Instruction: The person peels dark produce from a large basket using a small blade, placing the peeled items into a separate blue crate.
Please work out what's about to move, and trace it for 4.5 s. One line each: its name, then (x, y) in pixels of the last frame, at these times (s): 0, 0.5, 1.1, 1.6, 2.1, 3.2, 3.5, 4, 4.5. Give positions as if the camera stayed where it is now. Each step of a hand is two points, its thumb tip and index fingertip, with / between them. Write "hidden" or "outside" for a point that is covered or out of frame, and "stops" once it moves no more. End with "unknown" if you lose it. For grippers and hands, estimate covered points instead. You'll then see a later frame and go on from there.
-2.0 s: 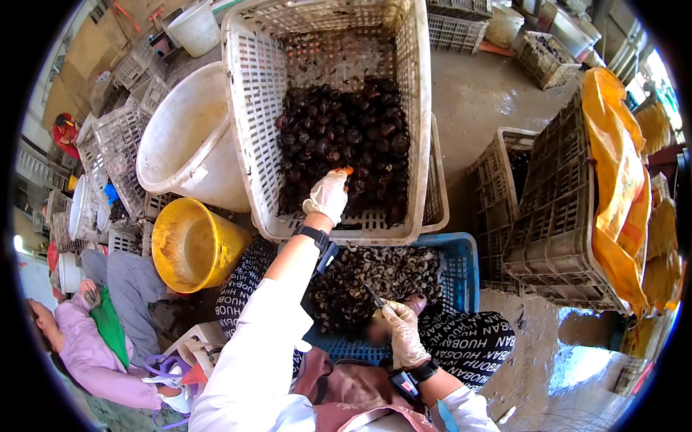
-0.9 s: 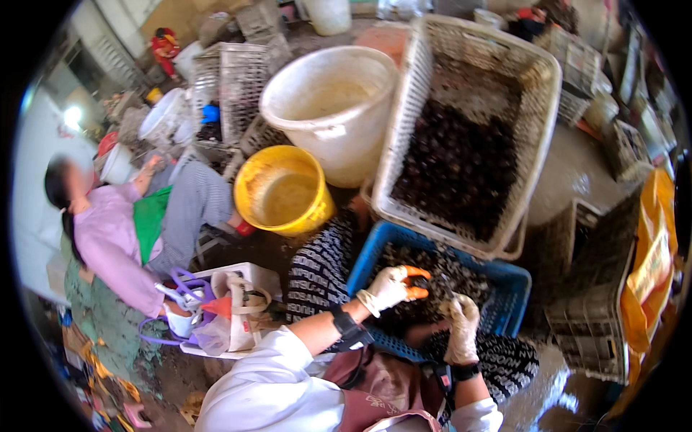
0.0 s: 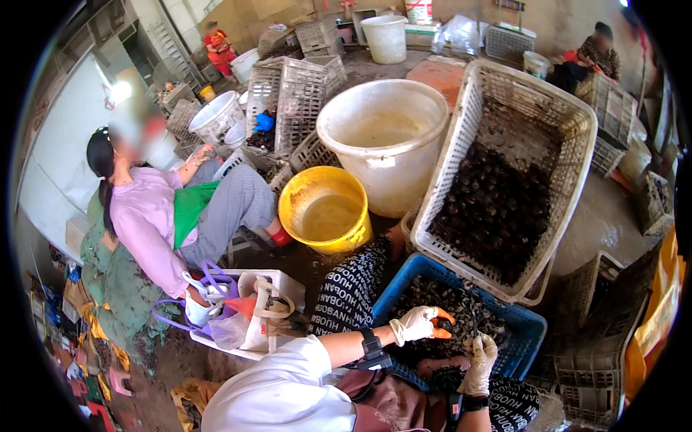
small peeling blade: (475, 325) (476, 328) (463, 324) (468, 322) (467, 321) (448, 337) (422, 339) (419, 341) (433, 338)
water chestnut: hidden hidden hidden hidden (474, 260) (426, 341) (422, 342) (420, 344) (420, 327)
left hand: (448, 337)/(451, 322) (451, 330)/(458, 314) (435, 341)/(445, 319) (491, 253)/(484, 236) (476, 270)/(481, 254) (428, 352)/(436, 339) (423, 352)/(432, 338) (420, 356)/(427, 345) (421, 340)/(429, 318)
right hand: (479, 337)/(475, 338) (478, 333)/(472, 336) (469, 338)/(466, 336) (473, 335)/(469, 333) (473, 333)/(470, 330) (455, 347)/(458, 343) (435, 349)/(438, 343) (434, 350)/(436, 343) (444, 350)/(447, 343)

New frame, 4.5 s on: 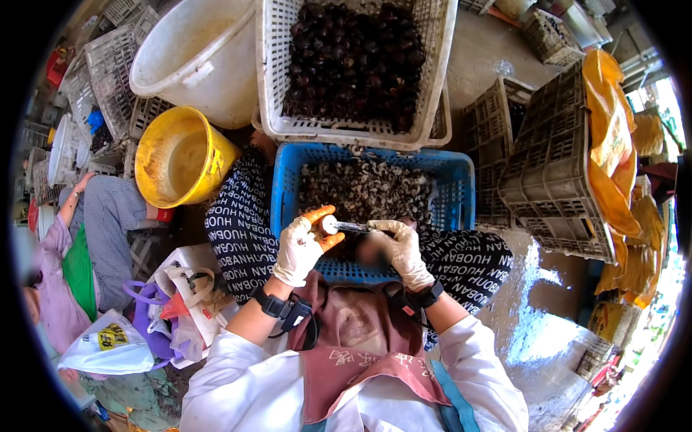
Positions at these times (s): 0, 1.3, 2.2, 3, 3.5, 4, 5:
small peeling blade: (351, 227) (352, 227) (347, 217) (365, 222) (360, 214) (339, 234) (337, 235)
water chestnut: hidden (325, 221) (336, 234) (344, 242) (338, 236) stops
left hand: (338, 237)/(332, 210) (335, 232)/(333, 209) (337, 236)/(339, 222) (349, 252)/(348, 234) (344, 245)/(345, 221) (329, 231)/(340, 227) (324, 231)/(336, 228)

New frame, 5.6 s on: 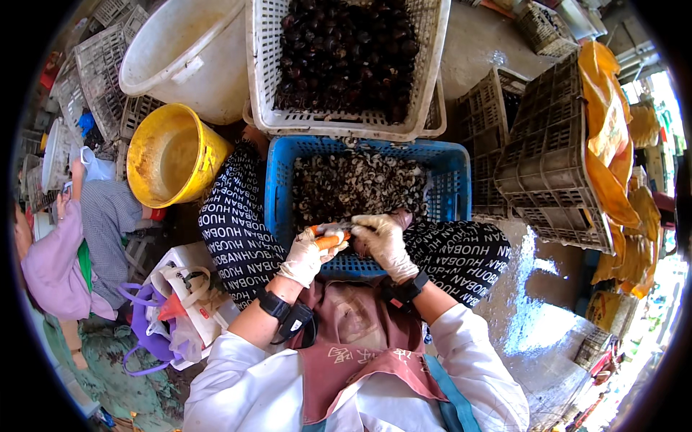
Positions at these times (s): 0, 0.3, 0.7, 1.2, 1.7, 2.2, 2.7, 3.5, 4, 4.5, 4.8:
small peeling blade: (335, 227) (349, 221) (344, 223) (357, 231) (344, 218) (339, 230) (344, 226) (345, 227) (351, 225) (351, 222) (362, 212)
water chestnut: (334, 234) (337, 234) (335, 234) (324, 242) hidden hidden hidden hidden hidden hidden (316, 241)
water chestnut: hidden hidden hidden (341, 237) (335, 227) (336, 236) (339, 234) (337, 234) (339, 233) (345, 240) (326, 222)
left hand: (333, 236)/(334, 224) (338, 238)/(338, 227) (335, 235)/(336, 222) (343, 242)/(334, 209) (325, 228)/(336, 218) (332, 231)/(338, 222) (333, 236)/(338, 227) (332, 238)/(338, 224) (333, 239)/(338, 226) (342, 243)/(337, 217) (309, 215)/(330, 207)
right hand: (358, 230)/(359, 220) (365, 224)/(367, 216) (360, 227)/(361, 219) (363, 230)/(365, 228) (363, 228)/(366, 216) (362, 229)/(362, 220) (363, 230)/(363, 222) (362, 231)/(362, 221) (365, 230)/(365, 221) (371, 228)/(372, 221) (378, 221)/(377, 217)

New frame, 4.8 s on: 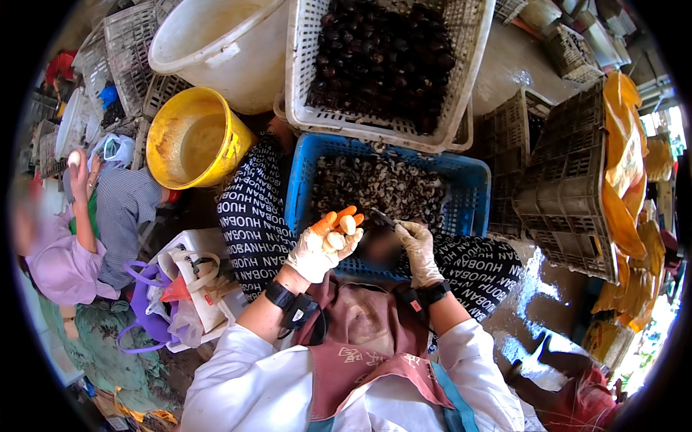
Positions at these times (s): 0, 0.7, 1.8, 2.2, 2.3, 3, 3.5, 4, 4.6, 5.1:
small peeling blade: (382, 217) (389, 219) (392, 213) (383, 214) (386, 214) (377, 212) (430, 203) (401, 195) (395, 233) (381, 213)
water chestnut: (335, 241) (328, 219) (211, 29) hidden hidden hidden hidden hidden hidden hidden
water chestnut: (347, 224) (340, 197) (217, 21) hidden hidden hidden hidden hidden hidden hidden
water chestnut: hidden hidden hidden hidden hidden hidden (413, 131) (376, 188) (368, 229) (364, 208)
left hand: (332, 214)/(352, 210) (322, 200)/(340, 183) (212, 40)/(206, 35) (194, 111)/(172, 103) (220, 104)/(199, 89) (378, 107)/(381, 91) (406, 134)/(411, 117) (389, 206)/(386, 174) (379, 243)/(382, 223) (373, 216)/(369, 201)
right hand: (396, 228)/(395, 224) (400, 228)/(396, 227) (398, 222)/(398, 231) (394, 223)/(390, 227) (397, 222)/(394, 229) (391, 224)/(384, 223) (427, 214)/(419, 216) (418, 211)/(420, 201) (414, 238)/(416, 227) (398, 223)/(400, 218)

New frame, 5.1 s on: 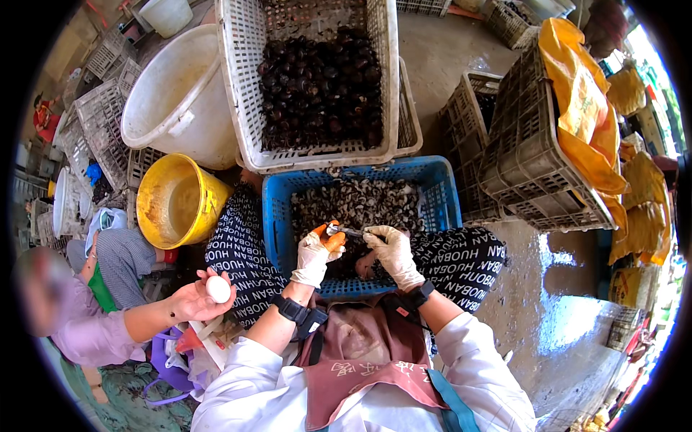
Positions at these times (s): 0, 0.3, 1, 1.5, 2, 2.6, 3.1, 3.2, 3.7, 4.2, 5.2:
small peeling blade: (350, 231) (364, 229) (381, 201) (391, 223) (372, 212) (356, 231) (382, 207) (388, 203) (388, 200) (388, 203) hidden
water chestnut: (332, 230) (341, 226) (379, 221) (374, 232) (355, 223) (358, 236) (372, 227) (378, 223) (378, 222) (381, 221) (374, 221)
egg: (217, 288) (217, 288) (217, 288) (217, 288) (217, 288) (217, 288) (217, 288) (217, 288) (194, 222) (181, 156) (93, 253)
left hand: (341, 236)/(336, 223) (354, 236)/(346, 216) (391, 230)/(384, 212) (383, 245)/(379, 225) (359, 231)/(359, 214) (365, 247)/(360, 228) (378, 239)/(370, 204) (371, 209)/(356, 170) (344, 137)/(332, 108) (187, 157)/(146, 141) (86, 248)/(77, 255)
right hand: (368, 237)/(370, 232) (384, 232)/(387, 224) (397, 212)/(397, 208) (397, 219)/(400, 212) (387, 223)/(388, 215) (376, 231)/(377, 224) (378, 224)/(370, 221) (381, 222)/(375, 219) (381, 219)/(376, 219) (384, 219)/(382, 220) (371, 217)/(374, 221)

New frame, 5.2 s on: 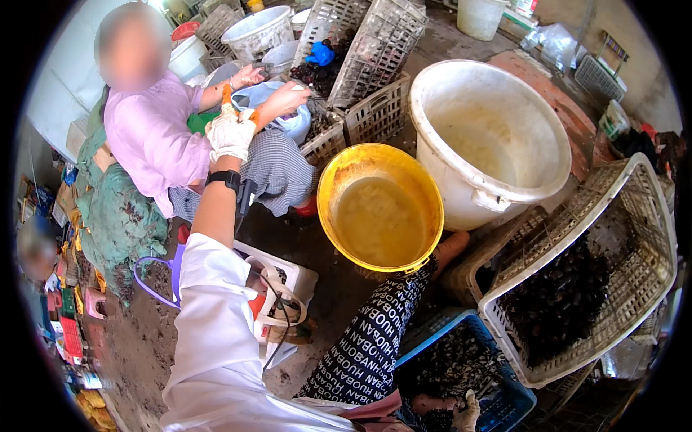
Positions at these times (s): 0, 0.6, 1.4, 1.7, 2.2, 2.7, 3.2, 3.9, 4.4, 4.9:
small peeling blade: hidden hidden hidden hidden hidden hidden hidden (475, 384) (499, 396) (502, 401)
water chestnut: (470, 396) (464, 393) (474, 393) (473, 394) (468, 395) hidden hidden (462, 391) (483, 400) (481, 409)
egg: (248, 117) (342, 107) (251, 277) (290, 92) (298, 65) (302, 99) hidden hidden hidden hidden
left hand: (249, 112)/(230, 100) (351, 129)/(333, 78) (276, 273)/(201, 184) (296, 107)/(267, 55) (300, 70)/(283, 31) (294, 105)/(287, 90) (280, 88)/(254, 72) (310, 110)/(296, 91) (484, 386)/(495, 367) (482, 412)/(494, 397)
right hand: (473, 392)/(470, 395) (466, 391)/(465, 391) (475, 392)/(472, 393) (475, 393)/(472, 396) (462, 396)/(466, 392) (461, 387)/(460, 386) (461, 397)/(465, 385) (465, 388)/(464, 389) (484, 404)/(486, 399) (492, 417)/(495, 406)

